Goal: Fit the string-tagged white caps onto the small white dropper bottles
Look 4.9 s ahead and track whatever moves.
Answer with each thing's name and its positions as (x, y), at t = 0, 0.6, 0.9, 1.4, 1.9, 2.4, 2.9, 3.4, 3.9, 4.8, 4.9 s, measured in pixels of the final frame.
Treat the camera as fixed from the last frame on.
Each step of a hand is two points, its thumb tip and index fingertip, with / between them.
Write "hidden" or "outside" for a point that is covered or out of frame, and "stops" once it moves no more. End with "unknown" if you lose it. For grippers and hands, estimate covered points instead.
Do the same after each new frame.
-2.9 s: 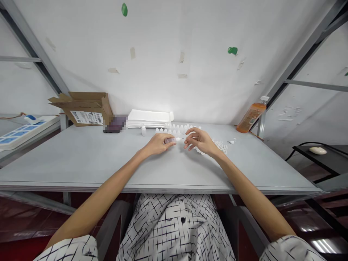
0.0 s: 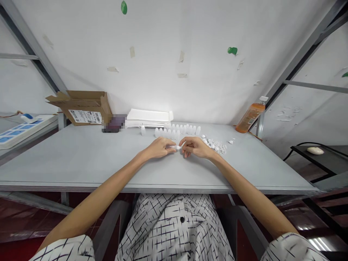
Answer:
small white dropper bottle with tethered cap: (175, 147) (174, 147) (173, 144) (172, 145) (137, 124) (140, 133) stops
left hand: (176, 150)/(176, 151) (177, 151)/(177, 151) (177, 148)/(175, 152) (176, 147)/(174, 151) (142, 129)/(138, 127) (143, 137)/(140, 137) (144, 138)/(141, 137) (138, 119)/(134, 117) (165, 125)/(165, 128) (181, 141)/(176, 136) (183, 142)/(179, 141)
right hand: (183, 149)/(180, 147) (182, 149)/(177, 145) (183, 145)/(178, 142) (182, 141)/(178, 141) (185, 134)/(183, 143) (187, 132)/(183, 145) (186, 131)/(183, 146) (187, 133)/(188, 141) (178, 134)/(177, 128) (183, 138)/(183, 138) (182, 139)/(182, 138)

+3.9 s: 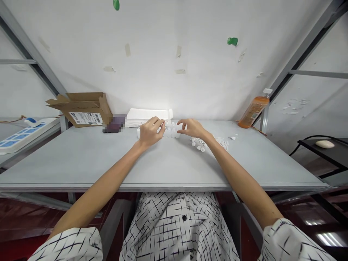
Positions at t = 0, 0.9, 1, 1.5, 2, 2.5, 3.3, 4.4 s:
small white dropper bottle: hidden (179, 135) (178, 136) (176, 143) (175, 143) (174, 143) (175, 143) (172, 141)
thin white cap string: hidden hidden hidden hidden hidden (197, 131) (182, 141) (180, 139)
left hand: (164, 123)/(164, 126) (181, 138)/(176, 134) (183, 139)/(179, 139) (177, 148)/(176, 144) (177, 147)/(175, 145) (177, 146)/(175, 145) (178, 147)/(176, 145) (179, 143)/(177, 144)
right hand: (178, 131)/(177, 126) (183, 135)/(183, 135) (182, 136)/(182, 136) (207, 134)/(206, 135) (201, 139)/(199, 139) (199, 130)/(198, 131) (187, 142)/(185, 142) (180, 141)/(182, 141)

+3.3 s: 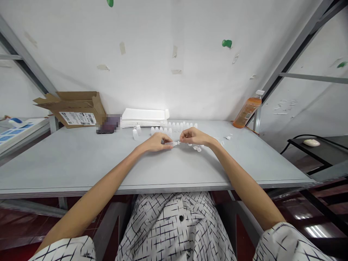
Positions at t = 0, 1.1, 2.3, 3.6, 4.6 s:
small white dropper bottle: (171, 144) (169, 141) (169, 137) (171, 137) (170, 141)
left hand: (174, 148)/(173, 146) (175, 144)/(174, 145) (174, 140)/(175, 137) (177, 139)/(175, 140) (174, 143)/(173, 143)
right hand: (183, 142)/(182, 143) (176, 142)/(179, 142) (175, 138)/(175, 137) (178, 132)/(178, 135) (192, 139)/(189, 141)

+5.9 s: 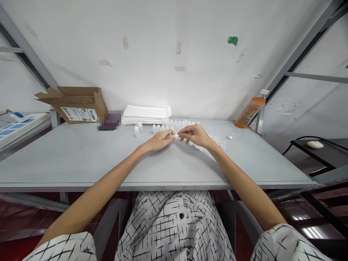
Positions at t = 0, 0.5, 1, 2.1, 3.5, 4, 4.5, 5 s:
right hand: (178, 136)/(177, 138) (177, 136)/(176, 138) (176, 138)/(177, 136) (175, 139)/(173, 137) (174, 132)/(185, 144) (176, 131)/(185, 143) (177, 134)/(182, 141) (176, 137)/(179, 141)

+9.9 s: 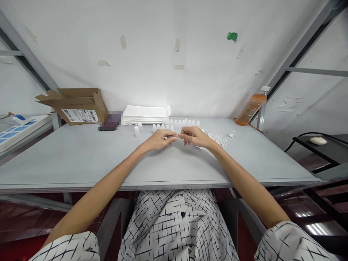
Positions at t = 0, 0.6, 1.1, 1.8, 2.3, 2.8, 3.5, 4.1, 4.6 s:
left hand: (178, 139)/(177, 142) (176, 141)/(177, 138) (177, 139)/(177, 140) (176, 138)/(177, 140) (175, 138)/(176, 140) (177, 137)/(178, 137) (175, 132)/(174, 132) stops
right hand: (176, 135)/(183, 140) (177, 139)/(179, 141) (176, 137)/(182, 142) (176, 134)/(181, 139) (175, 135)/(181, 142) (176, 131)/(185, 140) (182, 134)/(184, 137) (181, 137)/(183, 135) (180, 136)/(183, 133)

